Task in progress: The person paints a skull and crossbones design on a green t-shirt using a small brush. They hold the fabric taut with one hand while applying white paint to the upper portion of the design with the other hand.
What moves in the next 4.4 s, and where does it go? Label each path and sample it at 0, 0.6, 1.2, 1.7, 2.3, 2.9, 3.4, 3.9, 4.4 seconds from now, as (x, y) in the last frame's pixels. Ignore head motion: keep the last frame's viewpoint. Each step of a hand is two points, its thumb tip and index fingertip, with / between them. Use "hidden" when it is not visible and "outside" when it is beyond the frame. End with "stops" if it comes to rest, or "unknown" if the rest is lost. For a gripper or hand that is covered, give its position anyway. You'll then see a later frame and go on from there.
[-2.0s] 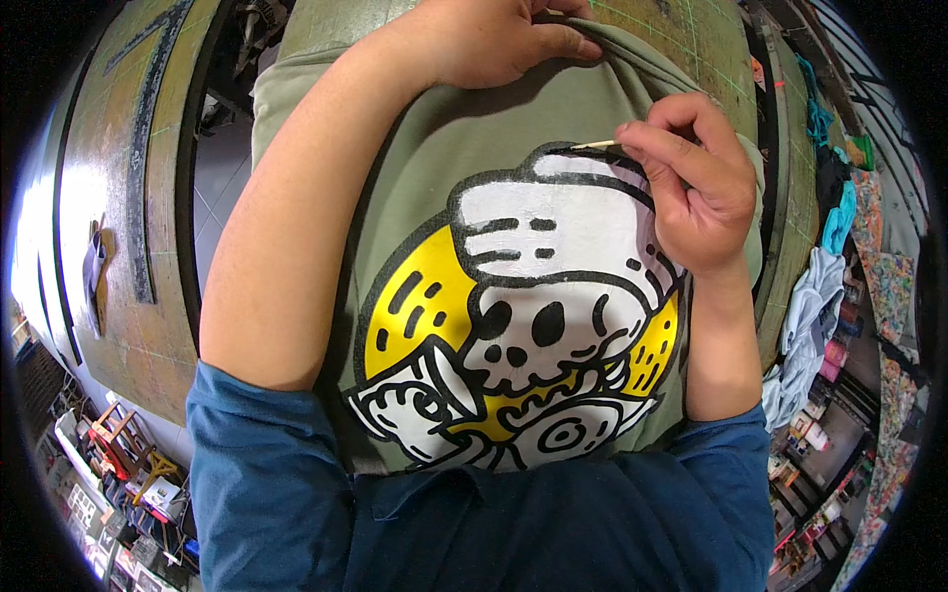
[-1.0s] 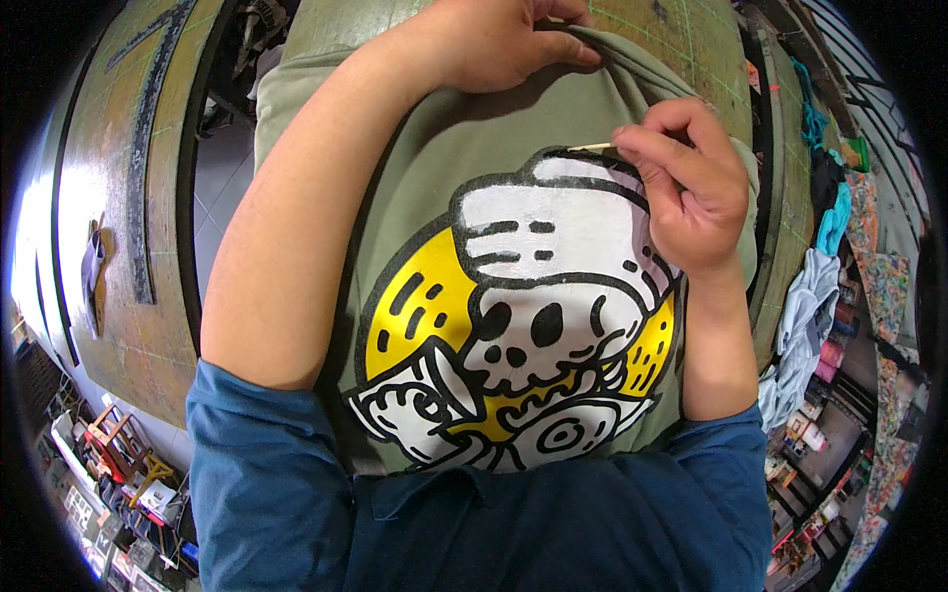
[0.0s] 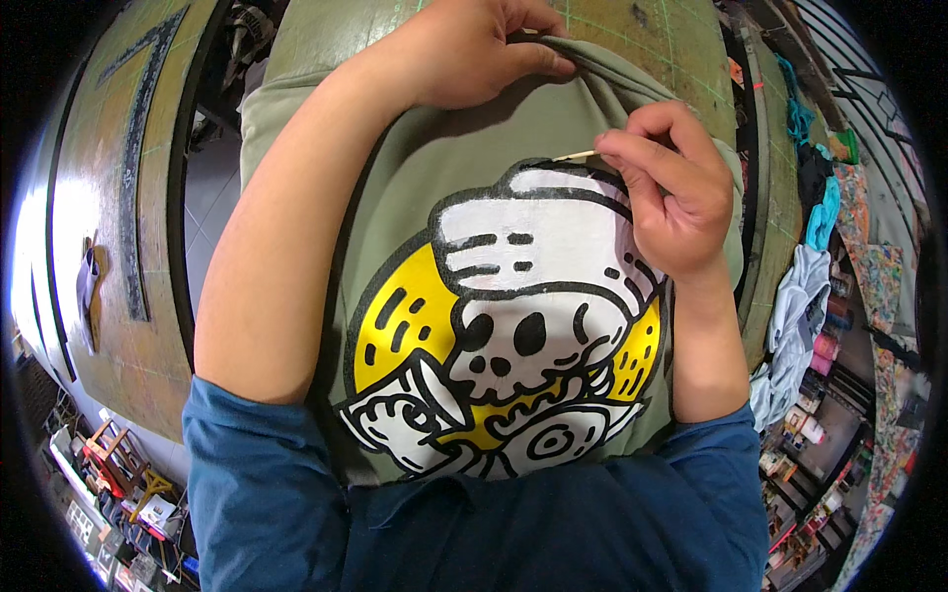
thin wooden paint stick: (575, 155) (567, 160) (589, 173) (557, 193) (558, 159) (554, 159) (555, 157) (557, 157) (576, 152)
right hand: (611, 154)/(600, 137) (606, 153)/(593, 141) (612, 201)/(604, 180) (584, 206)/(584, 188) (590, 166)/(587, 149) (584, 160)/(578, 144) (587, 158)/(580, 145) (590, 157)/(582, 144) (603, 154)/(601, 138)

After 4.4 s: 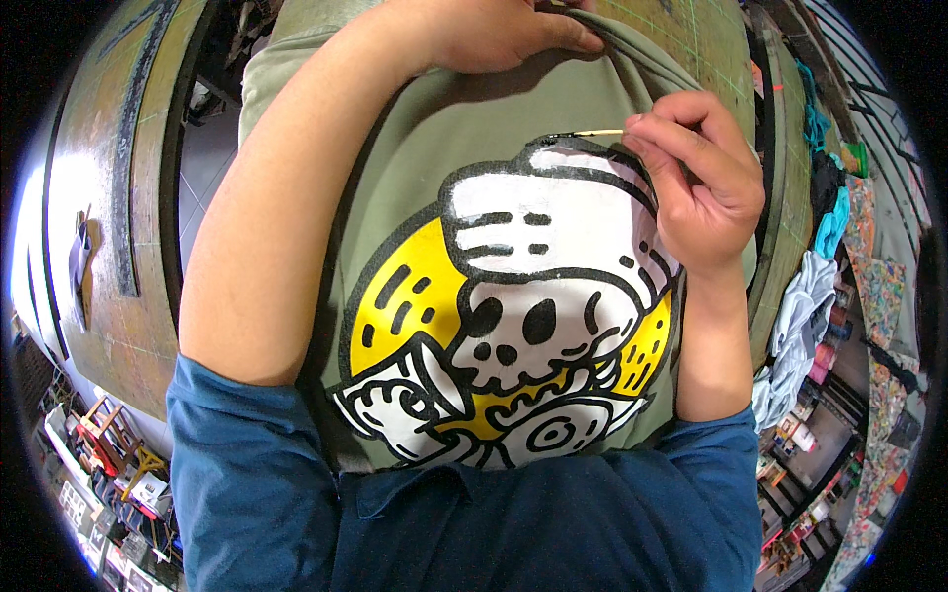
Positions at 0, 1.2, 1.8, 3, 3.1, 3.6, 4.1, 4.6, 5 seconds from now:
thin wooden paint stick: (597, 133) (578, 141) (587, 137) (600, 138) (595, 140) (597, 143) (592, 149) stops
right hand: (625, 138)/(625, 121) (616, 139)/(608, 126) (624, 136)/(615, 121) (634, 145)/(630, 130) (629, 147)/(628, 132) (627, 153)/(626, 136) (628, 166)/(623, 151) (618, 159)/(614, 147) (618, 157)/(614, 145)

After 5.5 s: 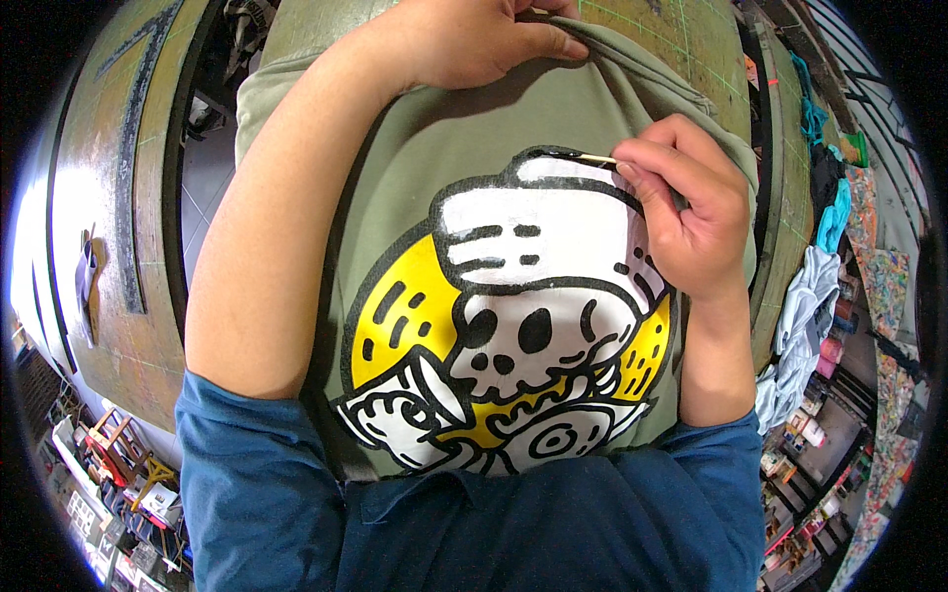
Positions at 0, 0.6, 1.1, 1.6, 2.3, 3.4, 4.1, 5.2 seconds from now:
thin wooden paint stick: (587, 157) (596, 154) (589, 157) (589, 161) (574, 157) (590, 157) (684, 112) hidden
left hand: (573, 60)/(573, 62) (569, 56)/(570, 59) (572, 56)/(569, 57) (567, 65)/(557, 60) (573, 60)/(566, 56) (564, 59)/(562, 54) (552, 46)/(552, 51) (579, 50)/(564, 54)
right hand: (622, 168)/(618, 152) (629, 162)/(626, 149) (628, 164)/(622, 153) (627, 170)/(622, 153) (619, 174)/(609, 153) (633, 165)/(622, 145) (690, 123)/(703, 121) (688, 178)/(682, 170)

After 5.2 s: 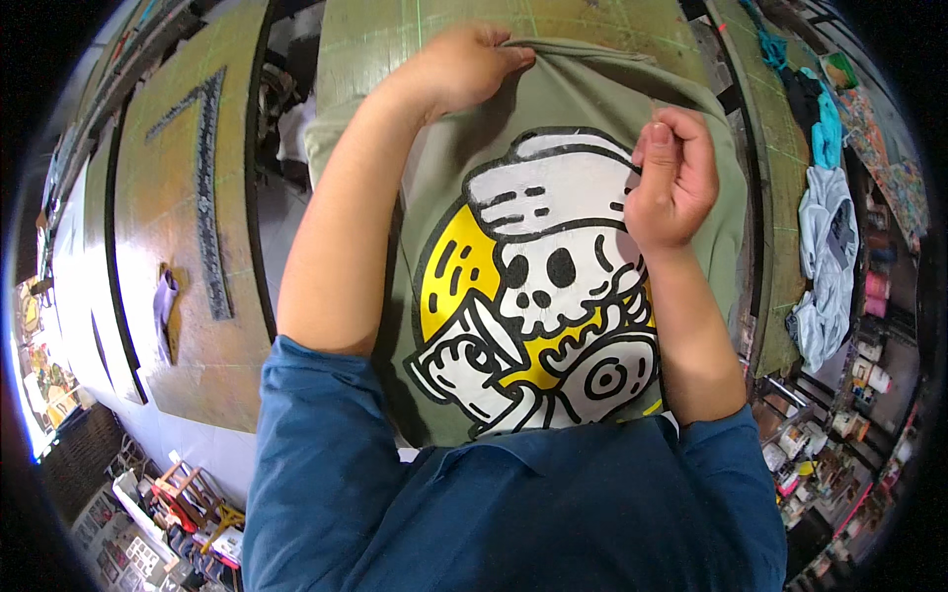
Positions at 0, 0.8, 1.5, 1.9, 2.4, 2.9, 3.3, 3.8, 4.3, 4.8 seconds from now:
thin wooden paint stick: hidden (594, 131) (587, 141) (578, 144) stops
left hand: (542, 56)/(536, 62) (543, 95)/(538, 115) (550, 78)/(556, 96) (552, 78)/(563, 95) (549, 78)/(558, 93) (549, 82)/(557, 101) (551, 82)/(558, 99) (548, 82)/(555, 102) (556, 78)/(563, 104) (552, 80)/(558, 97)
right hand: (648, 124)/(643, 119) (612, 145)/(610, 128) (608, 150)/(607, 129) (602, 155)/(603, 134) (601, 158)/(599, 139) unknown

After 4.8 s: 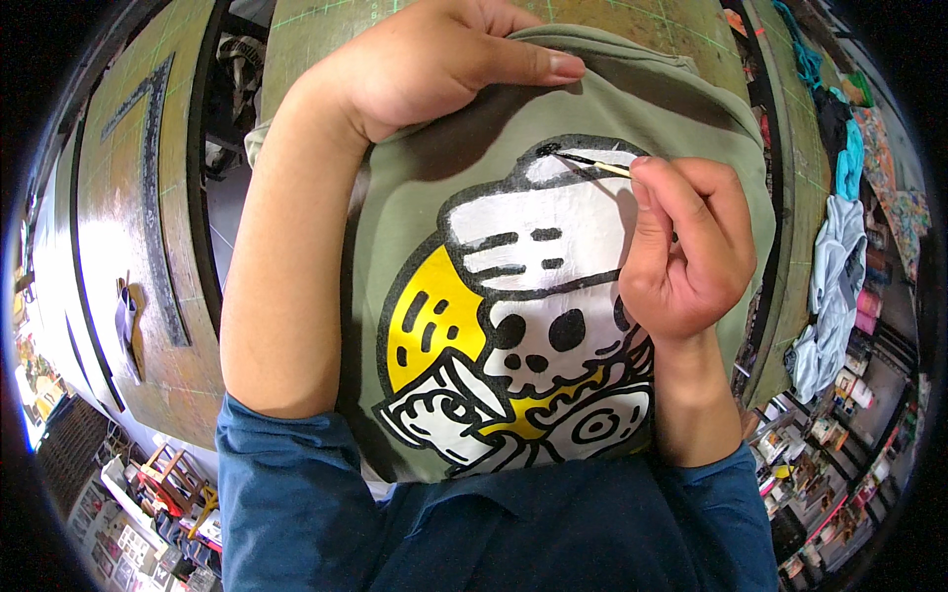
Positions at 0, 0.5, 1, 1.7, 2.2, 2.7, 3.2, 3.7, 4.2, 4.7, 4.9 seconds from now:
green t-shirt with skull print: (538, 277) (539, 277) (538, 276) (537, 277) (537, 278) (541, 278) (567, 289) (572, 292) (531, 264) stops
thin wooden paint stick: (597, 164) (602, 163) (592, 166) (605, 162) (597, 164) (646, 153) (646, 175) (639, 171) (611, 134) (598, 140) (597, 141)
right hand: (626, 184)/(631, 164) (629, 183)/(635, 163) (621, 184)/(628, 167) (633, 177)/(637, 160) (632, 180)/(633, 162) (668, 177)/(679, 161) (662, 199)/(680, 183) (660, 194)/(681, 175) (637, 148)/(636, 133) (629, 146)/(626, 134) (631, 148)/(625, 136)

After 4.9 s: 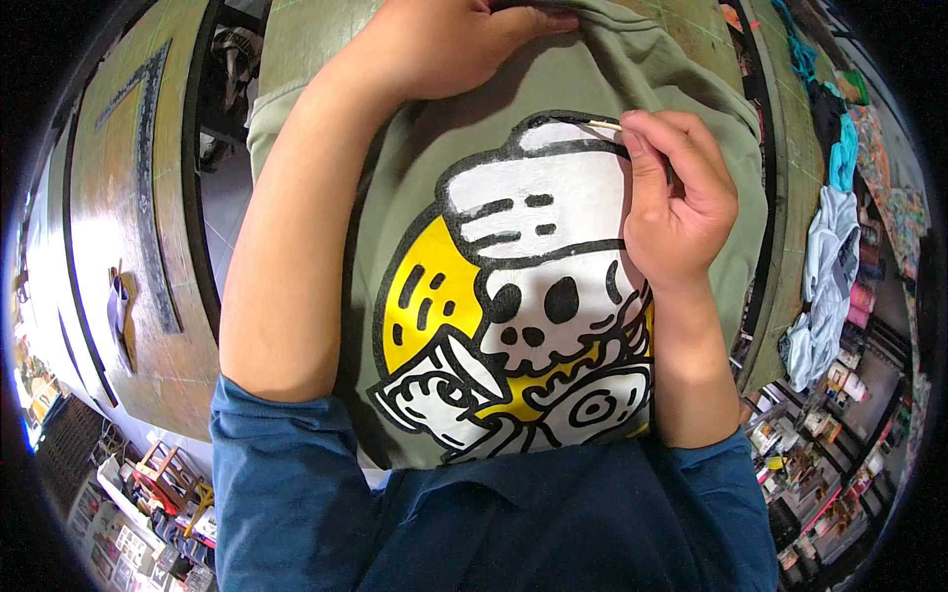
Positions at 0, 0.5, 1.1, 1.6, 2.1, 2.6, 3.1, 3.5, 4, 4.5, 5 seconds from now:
thin wooden paint stick: (592, 123) (616, 115) (643, 112) (608, 130) (585, 130) (589, 129) (582, 129) (593, 127) (586, 127) stops
left hand: (555, 28)/(560, 36) (549, 30)/(533, 52) (538, 48)/(527, 48) (560, 42)/(568, 38) (558, 46)/(572, 45) (556, 29)/(578, 28) (567, 27)/(585, 26) (546, 25)/(572, 26) (556, 31)/(579, 30) (554, 32)/(574, 33) (563, 33)/(573, 37)
right hand: (626, 130)/(621, 118) (648, 126)/(644, 115) (640, 136)/(644, 122) (633, 145)/(635, 131) (612, 139)/(604, 122) (622, 135)/(609, 115) (613, 132)/(604, 116) stops

